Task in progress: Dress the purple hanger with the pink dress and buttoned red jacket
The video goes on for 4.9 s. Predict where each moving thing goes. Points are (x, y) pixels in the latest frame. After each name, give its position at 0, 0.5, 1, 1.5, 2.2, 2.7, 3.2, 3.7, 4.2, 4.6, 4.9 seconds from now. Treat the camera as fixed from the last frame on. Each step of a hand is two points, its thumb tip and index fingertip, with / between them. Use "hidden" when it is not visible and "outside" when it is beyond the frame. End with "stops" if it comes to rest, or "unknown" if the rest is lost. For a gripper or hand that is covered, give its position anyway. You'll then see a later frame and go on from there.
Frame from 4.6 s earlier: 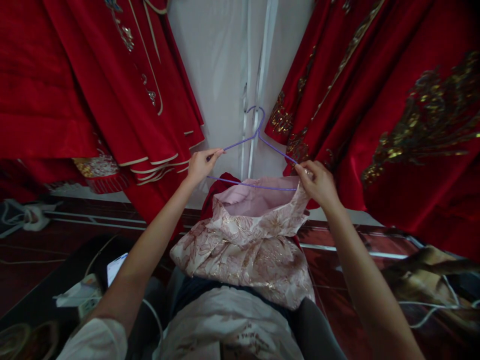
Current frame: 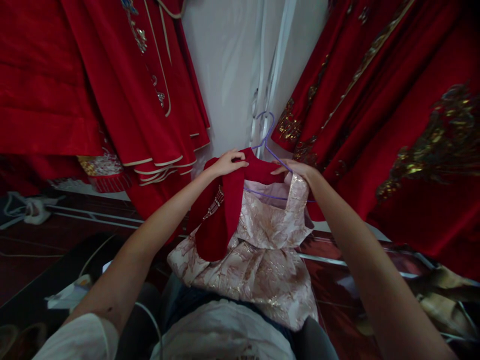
red buttoned jacket: (227, 198) (230, 197) (239, 199) (253, 188) (254, 199) (253, 198) (255, 197) (255, 200) (260, 199) (259, 202) (258, 204)
left hand: (248, 163)/(241, 165) (248, 164)/(244, 165) (253, 168)/(248, 169) (247, 184)/(245, 181) (251, 191)/(248, 187) (251, 193)/(254, 189) (255, 191)/(253, 191) (255, 191)/(255, 193) (257, 194)/(258, 192) (247, 200)/(252, 210) (240, 211)/(243, 215)
right hand: (278, 155)/(278, 160) (323, 168)/(317, 162) (310, 194)/(303, 191) (267, 195)/(266, 181) (258, 197)/(259, 180) (258, 188)/(256, 180) (259, 188)/(256, 180) (258, 188)/(257, 180) (261, 211)/(268, 191) (275, 213)/(270, 201) (254, 219)/(255, 216)

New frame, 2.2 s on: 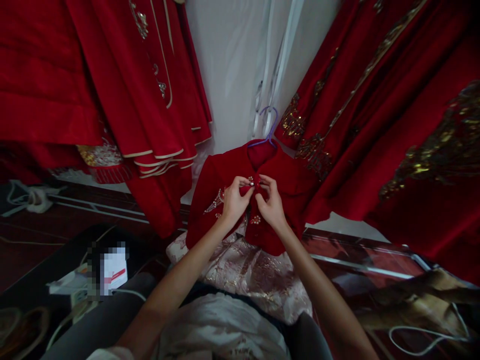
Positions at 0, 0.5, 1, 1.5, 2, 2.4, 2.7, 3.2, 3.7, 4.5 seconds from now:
left hand: (251, 188)/(248, 183) (251, 189)/(254, 186) (255, 188)/(253, 187) (255, 188)/(255, 189) (257, 190)/(257, 189) (246, 196)/(252, 206) (239, 207)/(242, 211) (228, 200)/(222, 192) (224, 195)/(218, 190) (227, 197)/(225, 191)
right hand: (258, 193)/(260, 177) (258, 184)/(256, 177) (259, 184)/(257, 176) (258, 184)/(258, 177) (260, 208)/(268, 188) (274, 210)/(270, 198) (253, 215)/(254, 212) (245, 213)/(253, 205) (251, 208)/(251, 202) (231, 193)/(230, 189)

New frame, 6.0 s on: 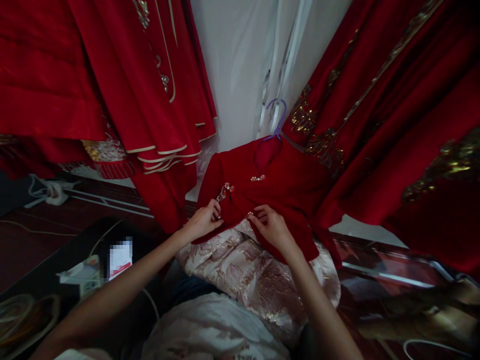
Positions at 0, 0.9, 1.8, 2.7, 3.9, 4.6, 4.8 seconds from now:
left hand: (224, 222)/(220, 212) (233, 224)/(232, 214) (231, 221)/(232, 218) (232, 222)/(232, 218) (233, 222)/(232, 221) (238, 203)/(239, 202) (230, 189)/(233, 186)
right hand: (253, 218)/(255, 212) (245, 220)/(247, 210) (238, 220)/(238, 216) (237, 218)/(235, 215) (238, 222)/(237, 219) (245, 224)/(246, 218) (251, 221)/(252, 215)

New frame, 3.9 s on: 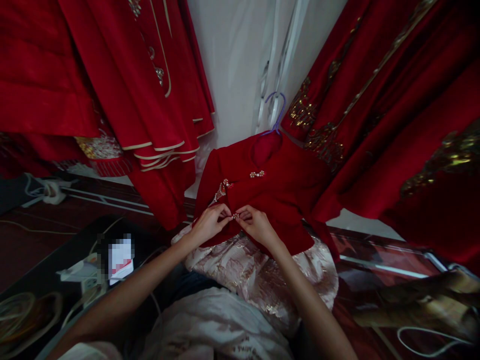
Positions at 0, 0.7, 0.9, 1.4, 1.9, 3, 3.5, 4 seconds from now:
pink brocade dress: (250, 268) (250, 268) (250, 268) (250, 268) (250, 268) (250, 268) (250, 268) (262, 245)
red buttoned jacket: (258, 191) (260, 191) (260, 192) (261, 193) (262, 196) (262, 198) (267, 156) (279, 175)
left hand: (232, 219)/(231, 218) (237, 199)/(237, 199) (228, 185)/(232, 182) (230, 187)/(230, 188) (261, 179)/(260, 173) (240, 170)/(246, 149) (211, 141)/(212, 138) (212, 179)/(221, 172)
right hand: (237, 219)/(236, 215) (244, 220)/(245, 214) (250, 217)/(251, 211) (246, 218)/(248, 213) (260, 232)/(264, 226) (248, 173)/(260, 160) (314, 159)/(323, 159) (333, 154)/(326, 169)

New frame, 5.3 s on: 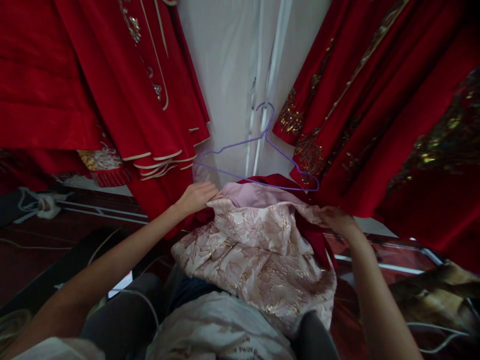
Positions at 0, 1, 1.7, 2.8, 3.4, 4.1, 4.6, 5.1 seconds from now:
left hand: (221, 197)/(213, 200) (246, 188)/(243, 194) (247, 191)/(242, 195) (250, 192)/(246, 197) (215, 168)/(215, 175) (211, 156)/(210, 165) (217, 187)/(215, 184) (206, 181)/(201, 181)
right hand: (315, 207)/(323, 210) (349, 196)/(352, 194) (351, 186)/(350, 180) (322, 152)/(320, 150) (308, 159)/(306, 157) (302, 160)/(301, 160) stops

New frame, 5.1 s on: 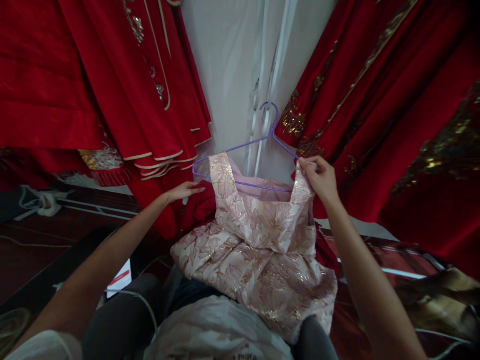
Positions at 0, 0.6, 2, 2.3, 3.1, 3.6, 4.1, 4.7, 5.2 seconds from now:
red buttoned jacket: (201, 208) (202, 197) (231, 190) (234, 189) (248, 194) (251, 184) (255, 174) (256, 173) (256, 193)
left hand: (207, 183)/(202, 182) (222, 140)/(222, 139) (247, 156)/(240, 152) (247, 156)/(242, 151) (246, 157)/(240, 153) (248, 159)/(244, 155) (234, 182)/(231, 160) (224, 184)/(231, 170) (252, 186)/(257, 170)
right hand: (302, 162)/(301, 165) (300, 162)/(303, 166) (290, 156)/(294, 150) (344, 166)/(336, 159) (272, 199)/(268, 198) (308, 213)/(297, 200) (273, 204)/(281, 182) (283, 188)/(281, 179) (261, 191)/(264, 178)

